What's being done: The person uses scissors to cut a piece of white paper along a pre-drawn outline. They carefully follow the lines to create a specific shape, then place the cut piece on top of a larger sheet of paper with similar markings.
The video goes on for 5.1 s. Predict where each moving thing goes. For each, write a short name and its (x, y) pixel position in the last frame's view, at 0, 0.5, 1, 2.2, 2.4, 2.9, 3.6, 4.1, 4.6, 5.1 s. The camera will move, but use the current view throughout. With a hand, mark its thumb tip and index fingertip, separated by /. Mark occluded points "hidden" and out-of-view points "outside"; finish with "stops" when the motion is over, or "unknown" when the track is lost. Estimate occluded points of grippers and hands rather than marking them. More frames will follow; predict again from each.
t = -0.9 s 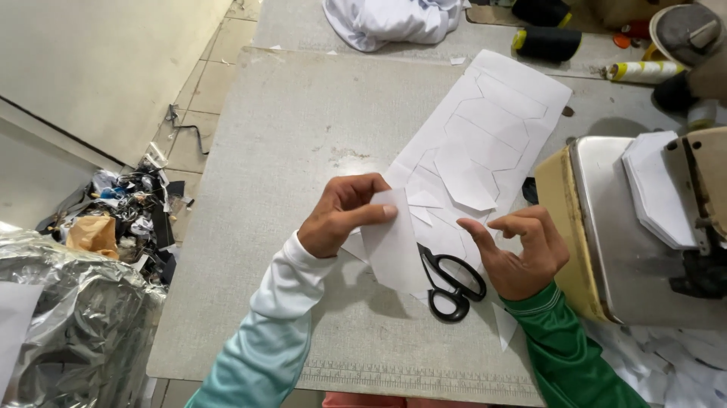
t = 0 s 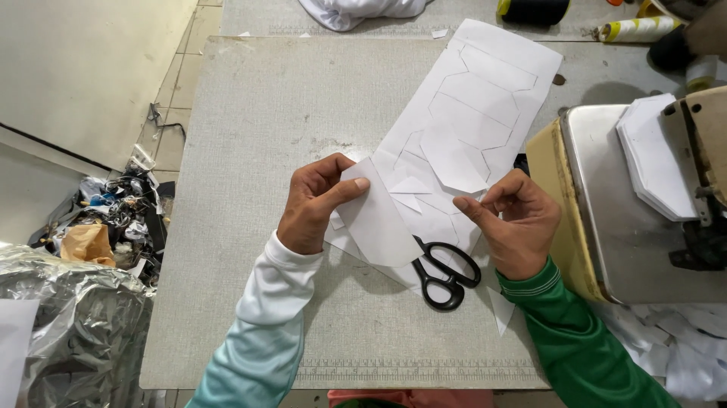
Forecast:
cut white paper piece: (378, 218) (378, 217) (411, 224) (419, 217) (413, 205) (407, 192) (429, 202) stops
cut white paper piece: (454, 160) (454, 160) (454, 160) (437, 160) (439, 177) (431, 163) (449, 182) (438, 180) hidden hidden
left hand: (367, 182)/(366, 182) (369, 184)/(367, 182) (380, 194)/(383, 183) (386, 202)/(386, 192) (382, 185)/(382, 173) (366, 170)/(351, 154) (390, 194)/(387, 167) (391, 198)/(385, 170) (388, 194)/(380, 165) (388, 194)/(381, 173)
right hand: (455, 196)/(485, 204) (451, 199)/(479, 204) (457, 198)/(459, 196) (454, 193)/(447, 177) (473, 191)/(442, 187) (479, 200)/(473, 167) (475, 191)/(475, 194) (477, 199)/(489, 170) (480, 198)/(492, 170) (478, 195)/(487, 176)

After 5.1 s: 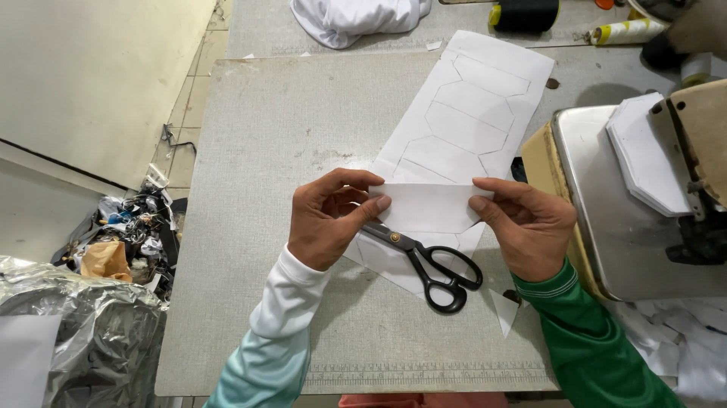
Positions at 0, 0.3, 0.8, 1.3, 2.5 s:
cut white paper piece: (429, 209) (429, 212) (428, 214) (426, 212) (421, 226)
left hand: (387, 202)/(380, 182) (387, 204)/(381, 185) (388, 201)/(386, 184) (390, 204)/(388, 185) (432, 228)/(423, 241)
right hand: (475, 200)/(482, 182) (475, 201)/(482, 186) (471, 196)/(478, 188) (468, 200)/(478, 188) (442, 225)/(435, 205)

